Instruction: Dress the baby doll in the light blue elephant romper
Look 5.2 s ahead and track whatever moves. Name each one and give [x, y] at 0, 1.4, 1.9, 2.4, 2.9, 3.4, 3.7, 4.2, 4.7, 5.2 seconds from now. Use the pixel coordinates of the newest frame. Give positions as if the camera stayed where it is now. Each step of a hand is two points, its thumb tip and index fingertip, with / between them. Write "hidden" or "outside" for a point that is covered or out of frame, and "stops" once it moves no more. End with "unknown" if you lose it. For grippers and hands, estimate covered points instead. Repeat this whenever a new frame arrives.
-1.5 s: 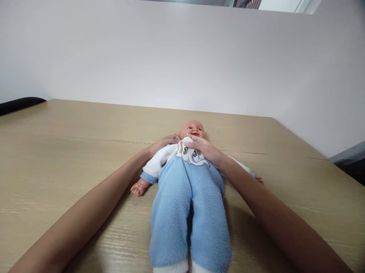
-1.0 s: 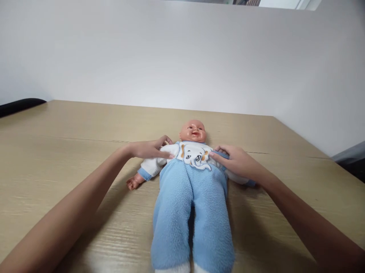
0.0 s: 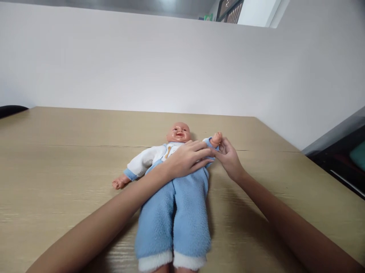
left hand: [213, 162]/[213, 159] [201, 148]/[196, 149] [195, 144]/[195, 143] [193, 145]/[194, 144] [193, 146]/[194, 146] [193, 143]/[193, 142] [164, 160]/[162, 154] [152, 166]/[153, 170] [150, 158]/[152, 161] [164, 156]/[165, 153]

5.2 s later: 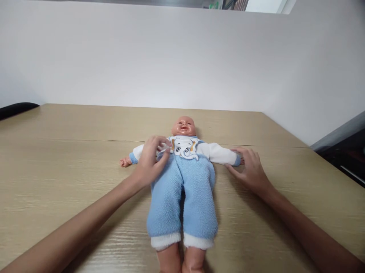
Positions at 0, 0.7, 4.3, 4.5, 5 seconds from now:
left hand: [170, 149]/[171, 147] [213, 159]/[215, 148] unknown
right hand: [227, 164]/[230, 152] [226, 165]/[230, 151] [177, 165]/[178, 161] [193, 167]/[191, 164] [223, 166]/[222, 166]

